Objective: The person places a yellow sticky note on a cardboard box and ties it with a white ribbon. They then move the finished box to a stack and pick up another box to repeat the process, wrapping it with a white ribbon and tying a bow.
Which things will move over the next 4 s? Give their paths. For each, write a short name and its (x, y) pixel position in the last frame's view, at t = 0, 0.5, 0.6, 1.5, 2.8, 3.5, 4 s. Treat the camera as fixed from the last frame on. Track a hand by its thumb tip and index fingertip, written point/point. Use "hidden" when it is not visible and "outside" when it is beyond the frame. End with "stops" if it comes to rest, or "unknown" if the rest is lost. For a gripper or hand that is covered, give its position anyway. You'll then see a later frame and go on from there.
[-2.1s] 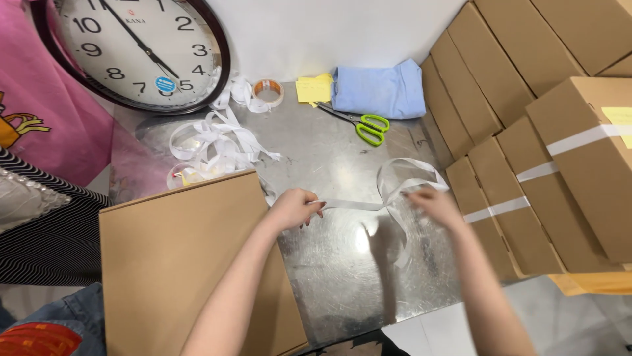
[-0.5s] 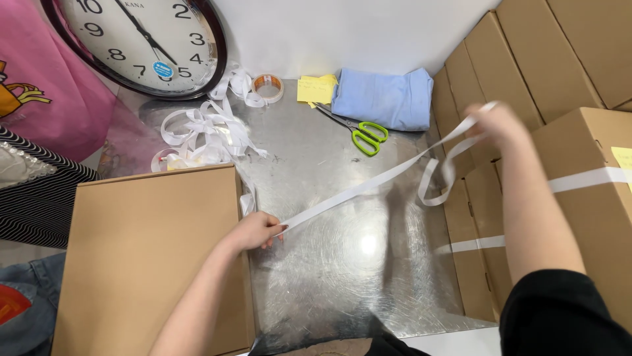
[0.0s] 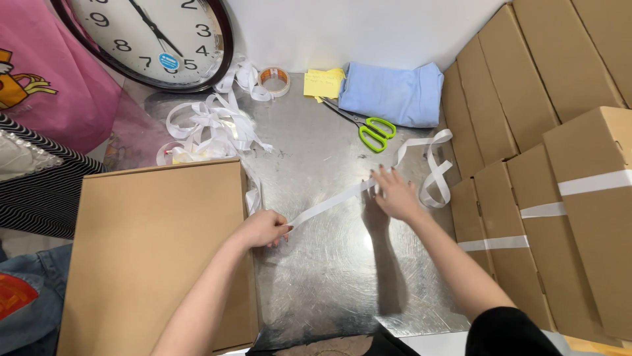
flat brown cardboard box: (161, 262) (161, 262) (161, 262) (161, 262) (161, 262) (176, 262) (171, 261)
long white ribbon: (341, 198) (346, 204) (347, 208) (346, 218) (344, 217) (310, 241) (310, 241)
left hand: (287, 230)/(286, 240) (282, 216)/(278, 207) (302, 227)/(299, 216) (279, 210)/(276, 203) (314, 237)/(294, 214) (95, 272)/(62, 270) (65, 265)/(58, 286)
right hand: (377, 196)/(370, 172) (380, 214)/(386, 196) (381, 220)/(389, 203) (391, 228)/(400, 208) (398, 213)/(409, 198) (219, 293)/(229, 269) (198, 298)/(215, 271)

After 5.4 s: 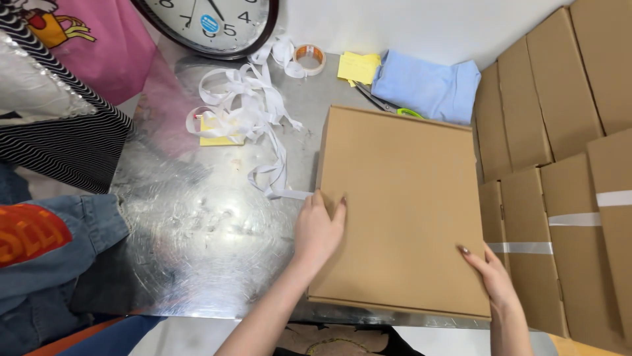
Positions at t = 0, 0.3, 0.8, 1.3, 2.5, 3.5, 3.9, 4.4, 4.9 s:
flat brown cardboard box: (400, 210) (382, 221) (364, 223) (360, 214) stops
long white ribbon: (291, 195) (291, 195) (291, 195) (457, 188) (249, 173) (252, 160) (251, 157) (199, 123) (133, 87)
left hand: (342, 200)/(319, 192) (330, 213)/(315, 214) (310, 222)/(293, 218) (279, 189)/(262, 192) (227, 175)/(234, 176) (239, 152)/(248, 173) (248, 131)/(260, 133) (123, 28)/(144, 30) outside
right hand: (463, 251)/(461, 237) (441, 260)/(440, 244) (420, 244)/(424, 228) (365, 213)/(380, 184) (274, 182)/(276, 179) (261, 173)/(271, 177) (261, 187)/(267, 192) (267, 199)/(274, 202) (262, 197)/(284, 201)

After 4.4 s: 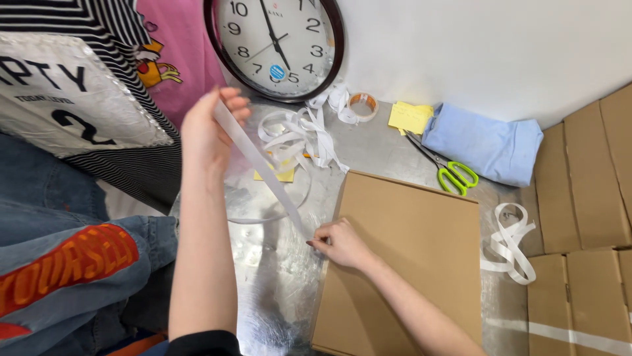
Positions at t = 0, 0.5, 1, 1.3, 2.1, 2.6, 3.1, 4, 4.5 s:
long white ribbon: (265, 173) (225, 148) (236, 146) (277, 183) (324, 175) (326, 179) (332, 188) (362, 213) (407, 249)
left hand: (216, 89)/(232, 90) outside outside (251, 31)/(280, 50) (382, 174)/(395, 177) (388, 177)/(399, 183) (381, 188)/(389, 213) (416, 232)/(422, 246) (451, 291)/(462, 288)
right hand: (312, 245)/(318, 249) (307, 241)/(329, 249) (308, 246)/(330, 250) (315, 243)/(312, 213) (496, 273)/(507, 281) (517, 260)/(510, 260) (594, 267)/(580, 273) outside (504, 118)/(484, 125)

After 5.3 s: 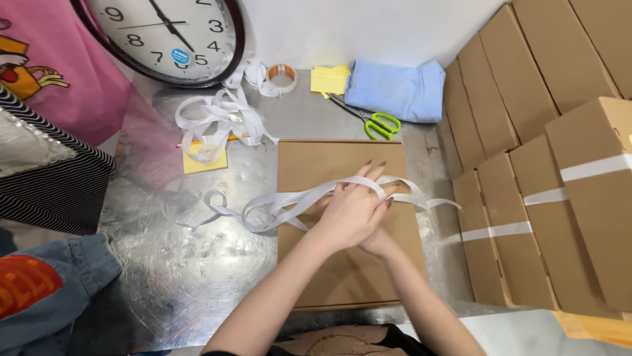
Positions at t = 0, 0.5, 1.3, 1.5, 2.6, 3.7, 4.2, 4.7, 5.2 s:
long white ribbon: (331, 188) (346, 191) (356, 194) (346, 195) (311, 212) (300, 207) (296, 205) (302, 210) (313, 222)
left hand: (388, 202)/(397, 191) (289, 64)/(286, 101) (293, 198)/(290, 202) (264, 208)/(256, 215) (149, 280)/(134, 303) (271, 234)/(258, 211) (269, 231)/(265, 239) (283, 253)/(281, 269) (340, 283)/(347, 296)
right hand: (358, 218)/(359, 208) (391, 210)/(397, 240) (482, 155)/(465, 168) (489, 138)/(470, 148) (485, 78)/(464, 96) (391, 33)/(382, 56) (340, 88)/(344, 80) (309, 182)/(298, 170) (338, 219)/(345, 231)

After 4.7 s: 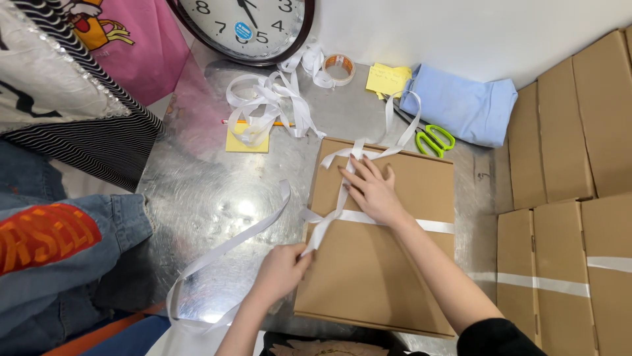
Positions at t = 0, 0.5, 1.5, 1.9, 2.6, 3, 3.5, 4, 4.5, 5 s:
long white ribbon: (338, 214) (347, 229) (381, 241) (391, 228) (394, 223) (384, 222) (392, 226) stops
left hand: (310, 253)/(306, 270) (364, 299)/(368, 313) (384, 215)/(365, 210) (379, 195)/(381, 204) (391, 220)/(381, 210) (365, 226)/(362, 223) (376, 232)/(372, 231) (378, 230)/(381, 233) (381, 226)/(381, 237) (383, 227)/(378, 236)
right hand: (349, 185)/(340, 169) (376, 232)/(379, 245) (408, 311)/(400, 322) (426, 333)/(420, 353) (438, 302)/(435, 293) (380, 244)/(386, 245) (392, 241)/(391, 247) (389, 238)/(387, 241) (384, 235)/(378, 234) (384, 243)/(385, 243)

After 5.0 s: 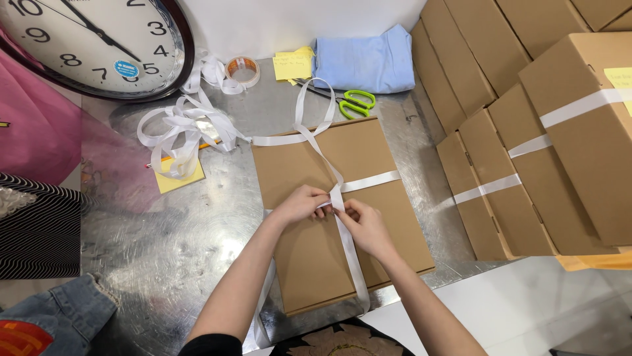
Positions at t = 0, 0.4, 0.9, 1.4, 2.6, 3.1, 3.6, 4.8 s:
long white ribbon: (337, 195) (331, 196) (331, 195) (332, 193) (335, 188) (329, 185) (321, 176) (329, 181)
left hand: (330, 200)/(331, 210) (326, 196)/(331, 198) (325, 196)/(333, 192) (331, 196)/(333, 197) (330, 194)/(331, 198) (325, 192)/(325, 198) (317, 185)/(320, 183) (320, 188)/(322, 188)
right hand: (335, 214)/(337, 213) (329, 215)/(329, 218) (331, 214)/(334, 222) (328, 218)/(330, 226) (339, 164)/(331, 161) (335, 121)/(337, 117) (323, 67)/(326, 68) (335, 201)/(338, 198)

